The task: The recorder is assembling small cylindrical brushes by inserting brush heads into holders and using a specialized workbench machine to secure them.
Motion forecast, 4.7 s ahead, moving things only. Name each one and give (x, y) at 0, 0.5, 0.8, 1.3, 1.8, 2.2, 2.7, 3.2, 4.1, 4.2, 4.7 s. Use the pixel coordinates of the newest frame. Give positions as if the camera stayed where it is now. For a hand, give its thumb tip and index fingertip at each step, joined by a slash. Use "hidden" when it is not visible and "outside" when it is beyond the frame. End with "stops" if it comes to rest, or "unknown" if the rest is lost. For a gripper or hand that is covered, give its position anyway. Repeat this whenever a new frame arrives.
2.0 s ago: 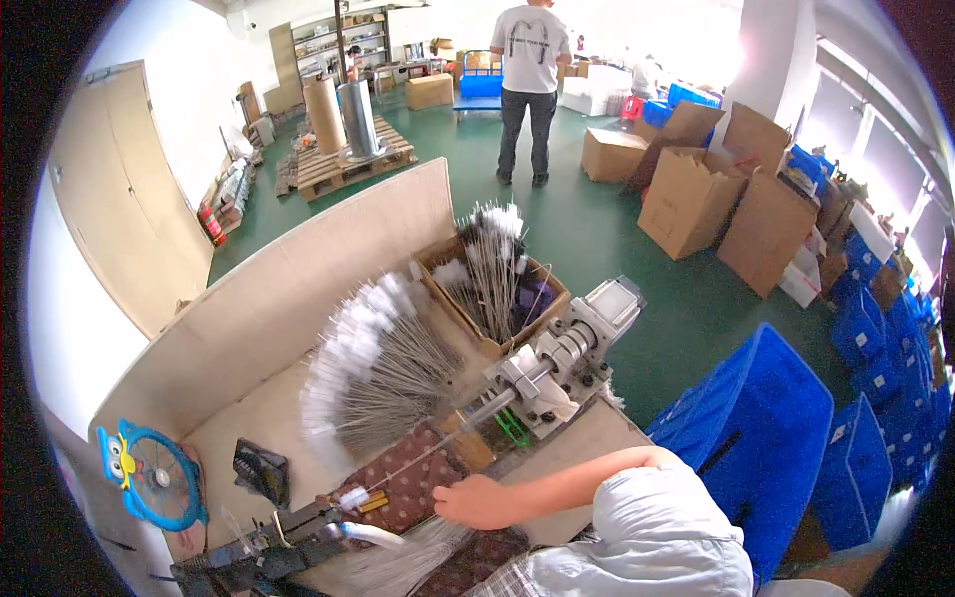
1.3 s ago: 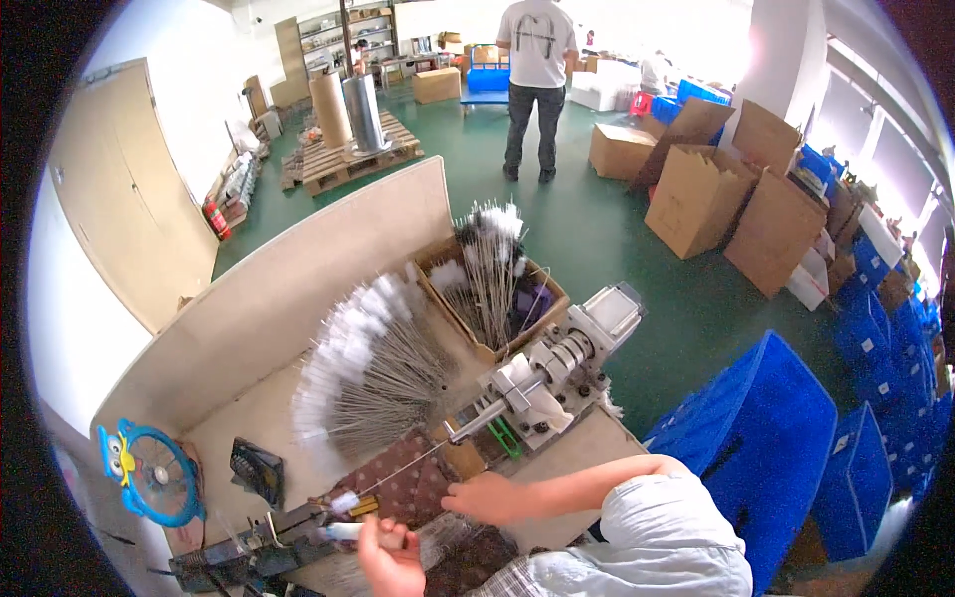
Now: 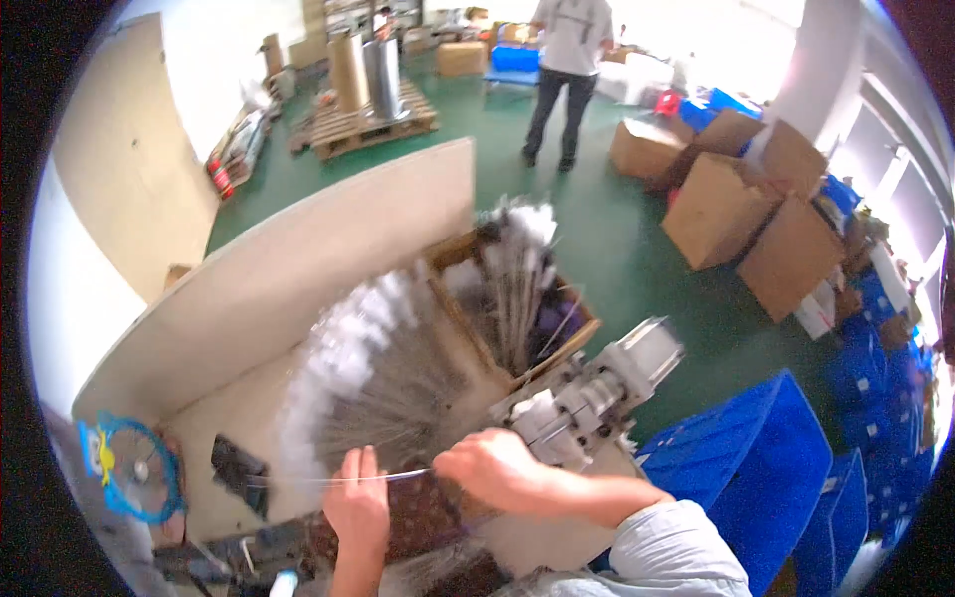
wire stem made into a white brush: (366, 478) (370, 527) (409, 504) (412, 497) (415, 504) (385, 515) stops
white clamp lever handle: (284, 585) (284, 585) (284, 585) (343, 574) (331, 571) stops
dark blue cloth: hidden outside outside outside outside outside outside outside (665, 389) (663, 385) (687, 368)
left hand: (381, 476)/(367, 454) (386, 573)/(377, 562) (304, 582)/(331, 578) (347, 544)/(361, 536) (338, 583)/(329, 582) outside outside outside (423, 562)/(426, 551) (426, 563)/(429, 551) (405, 577)/(409, 564)
right hand: (463, 475)/(449, 467) (383, 534)/(377, 526) (331, 538)/(332, 536) (343, 538)/(331, 531) (351, 548)/(331, 543) (368, 582)/(345, 583) outside outside (679, 395)/(679, 375) (669, 377)/(672, 366) (702, 366)/(697, 354)

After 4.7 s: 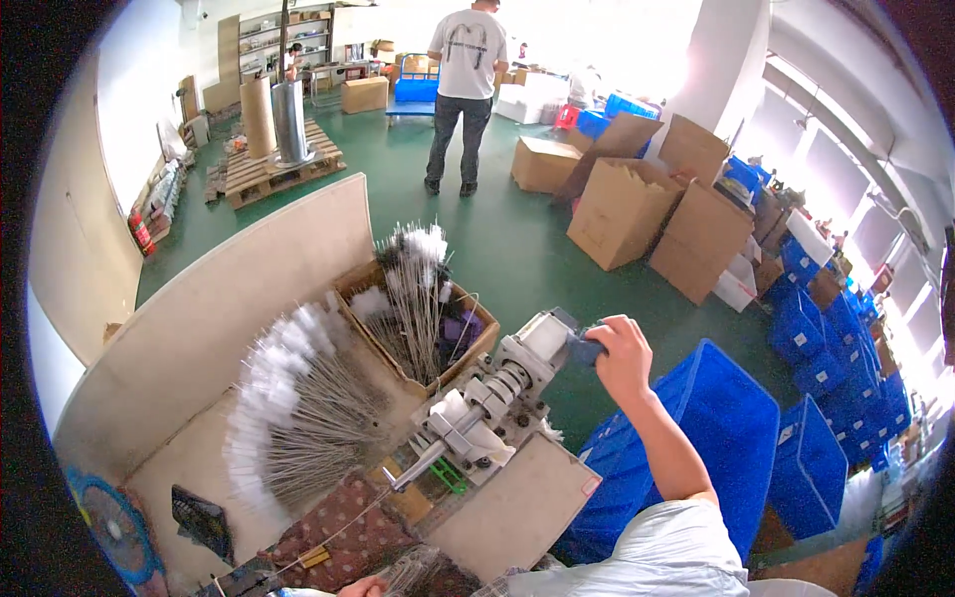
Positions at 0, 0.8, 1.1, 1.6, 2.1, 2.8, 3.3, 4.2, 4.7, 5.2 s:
dark blue cloth: (585, 349) (565, 366) (574, 353) (526, 311) (548, 318) (528, 330) (525, 329) (562, 367) (554, 376) (536, 348)
left hand: (371, 592)/(372, 579) (406, 586)/(404, 578) (402, 595)/(397, 586) (393, 593)/(387, 586) (386, 581)/(382, 574) (395, 588)/(390, 578) outside/(381, 589) outside outside outside
right hand: (603, 347)/(593, 336) (562, 363)/(567, 356) (571, 349)/(577, 348) (530, 313)/(534, 306) (539, 322)/(538, 308) (524, 337)/(523, 323) (520, 337)/(518, 325) (519, 358)/(533, 343) (529, 354)/(544, 347) (526, 319)/(531, 309)

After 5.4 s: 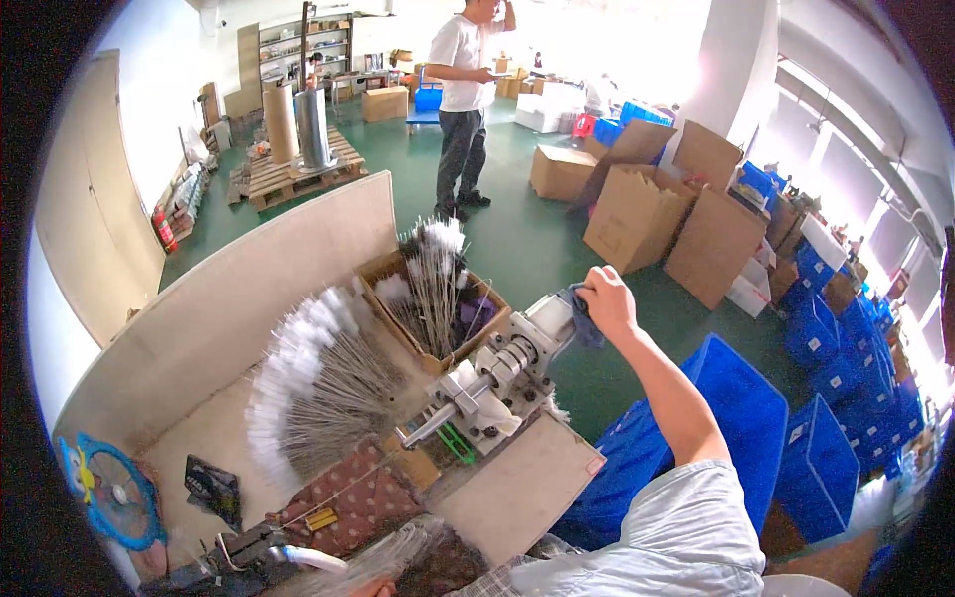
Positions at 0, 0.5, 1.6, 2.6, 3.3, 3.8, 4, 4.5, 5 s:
dark blue cloth: (583, 316) (510, 462) (495, 469) hidden hidden hidden hidden hidden hidden
small brass comb tool: (319, 519) (319, 519) (319, 519) (319, 519) (346, 518) (350, 531) (328, 497) (350, 484) (286, 515)
left hand: (385, 590)/(381, 581) (409, 584)/(403, 572) outside outside outside outside outside (339, 500)/(348, 497) (300, 525)/(308, 523)
right hand: (578, 292)/(591, 288) (520, 470)/(512, 461) (464, 499)/(456, 493) (357, 561)/(350, 557) (355, 518)/(350, 507) (369, 518)/(350, 513) (349, 484)/(334, 477) (365, 483)/(355, 475) (301, 512)/(300, 504)

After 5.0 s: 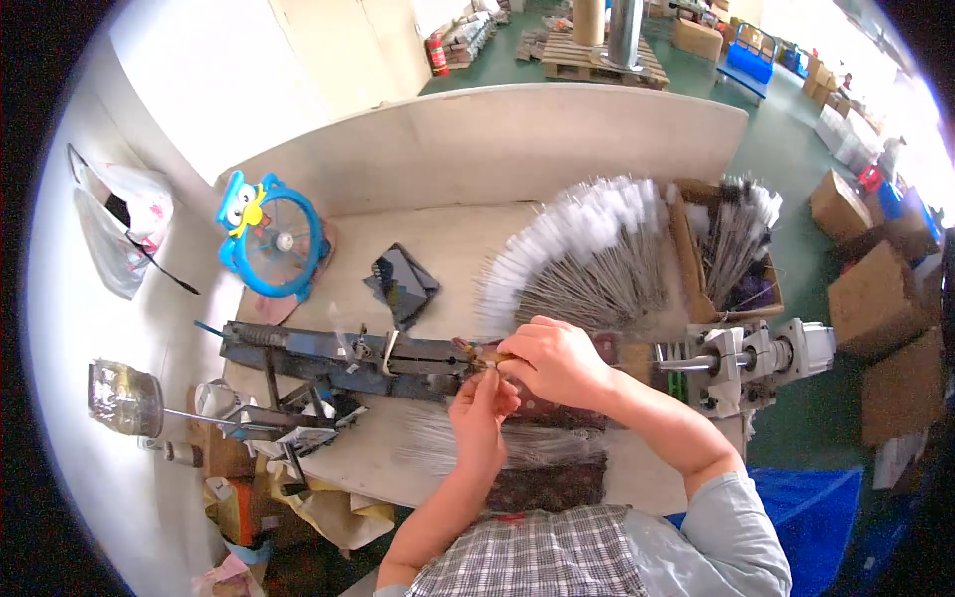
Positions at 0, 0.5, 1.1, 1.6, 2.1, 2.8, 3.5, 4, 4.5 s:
small brass comb tool: (489, 358) hidden hidden hidden hidden hidden hidden hidden (513, 380)
left hand: (487, 372)/(494, 375) (448, 368)/(477, 362) (448, 380)/(476, 375) (493, 374)/(497, 368) (491, 377)/(493, 371) (489, 375)/(492, 376) (491, 374)/(494, 372) (442, 379)/(491, 363) (474, 412)/(474, 390)
right hand: (507, 365)/(508, 356) (495, 373)/(503, 367) (488, 389)/(493, 355) (518, 382)/(511, 361) (521, 384)/(510, 362) (511, 385)/(503, 362) (515, 384)/(509, 361) (547, 383)/(543, 373) (569, 427)/(566, 419)

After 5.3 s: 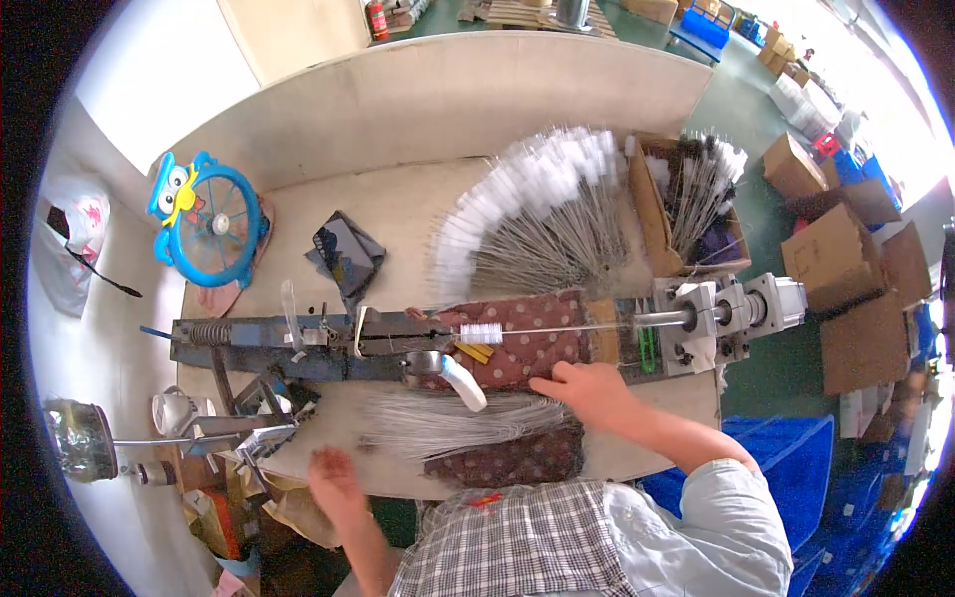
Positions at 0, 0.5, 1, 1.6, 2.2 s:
white clamp lever handle: (464, 385) (464, 385) (464, 385) (464, 385) (399, 387)
left hand: (310, 457)/(317, 451) (463, 422)/(484, 419) (308, 505)/(315, 505) (344, 489)/(340, 487) (371, 369)/(414, 377)
right hand: (564, 398)/(545, 388) (516, 433)/(498, 425) (552, 406)/(546, 384) (564, 383)/(563, 377) (590, 399)/(581, 386)

